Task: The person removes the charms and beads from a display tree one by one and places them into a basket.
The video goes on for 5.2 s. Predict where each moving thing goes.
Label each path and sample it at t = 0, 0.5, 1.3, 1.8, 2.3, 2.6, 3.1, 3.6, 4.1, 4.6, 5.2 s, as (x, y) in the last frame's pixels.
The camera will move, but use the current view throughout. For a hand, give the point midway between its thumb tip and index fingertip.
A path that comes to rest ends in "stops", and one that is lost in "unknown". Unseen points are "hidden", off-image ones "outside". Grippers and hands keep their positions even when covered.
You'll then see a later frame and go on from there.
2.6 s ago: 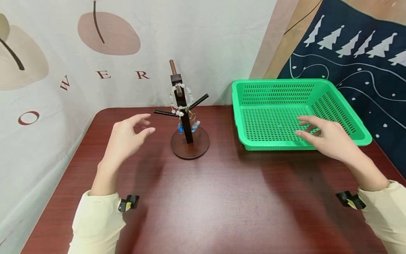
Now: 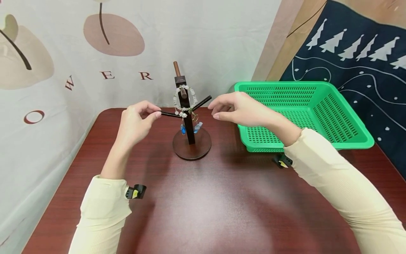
white bead bracelet: (185, 99) (185, 99) (185, 99) (185, 99) (186, 101) (187, 103) (188, 105) (189, 106) (201, 109) (212, 105) (235, 95)
right hand: (206, 114) (196, 104) (187, 94) (186, 94) (188, 97) (190, 98) (192, 100) (193, 100) (202, 100) (212, 98) (234, 87)

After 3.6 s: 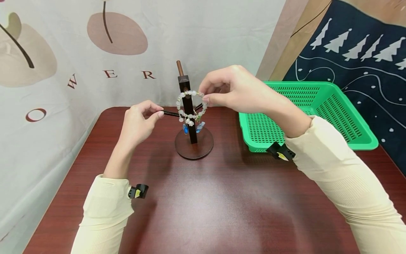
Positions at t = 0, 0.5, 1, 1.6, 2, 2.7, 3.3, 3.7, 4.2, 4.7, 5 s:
white bead bracelet: (192, 106) (204, 108) (215, 105) (238, 95) (250, 91) (270, 84) (275, 83) (274, 83) (276, 88) (278, 94) (265, 114)
right hand: (197, 100) (205, 101) (215, 98) (238, 87) (250, 83) (271, 77) (278, 77) (276, 76) (277, 81) (278, 88) (277, 89)

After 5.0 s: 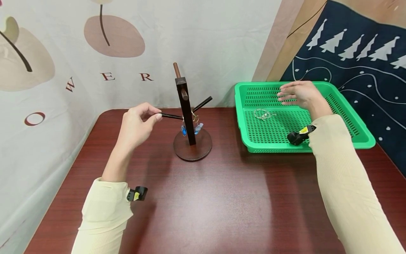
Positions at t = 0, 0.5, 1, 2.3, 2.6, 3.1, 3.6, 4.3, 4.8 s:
right hand: (275, 89) (274, 83) (267, 77) (217, 101) (207, 111) (195, 120) (192, 117) (191, 123) (191, 125)

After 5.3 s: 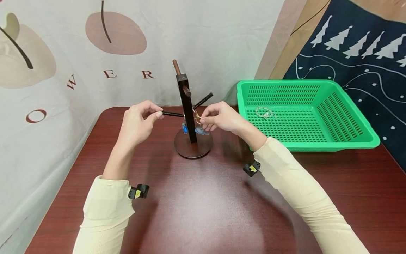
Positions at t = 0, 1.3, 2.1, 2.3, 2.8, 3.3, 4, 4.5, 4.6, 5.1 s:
blue charm on gold key ring: (200, 126) (208, 115) (214, 110) (216, 108) (222, 104) (232, 104) (252, 109) (267, 117) (270, 119) (277, 129)
right hand: (195, 122) (205, 112) (212, 106) (214, 104) (220, 98) (231, 97) (252, 103) (268, 112) (270, 114) (279, 125)

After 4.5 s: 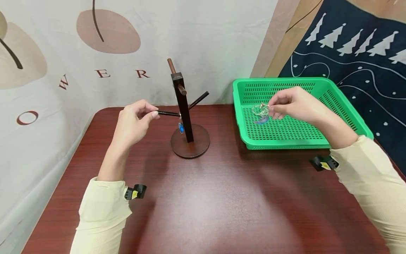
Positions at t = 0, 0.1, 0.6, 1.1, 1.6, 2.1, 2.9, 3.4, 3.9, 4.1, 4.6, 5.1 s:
blue charm on gold key ring: (263, 115) (266, 117) (273, 127) (286, 130) (286, 130) (286, 130) hidden hidden hidden hidden hidden hidden
right hand: (264, 110) (266, 112) (275, 123) (278, 128) (276, 124) (265, 117) (221, 112) (204, 98) (199, 95) stops

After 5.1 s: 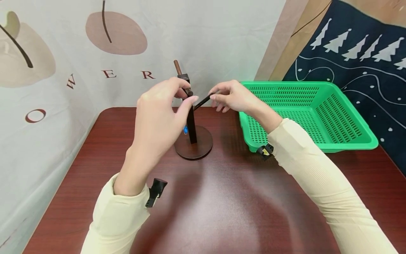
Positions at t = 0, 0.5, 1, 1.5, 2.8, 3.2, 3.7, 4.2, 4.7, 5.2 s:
dark wooden display tree: (190, 122) (190, 122) (191, 122) (192, 123) (206, 126) stops
left hand: (188, 94) (188, 93) (187, 94) (185, 96) (168, 89) stops
right hand: (204, 98) (204, 97) (205, 97) (209, 94) (220, 101) (217, 109) (211, 112) stops

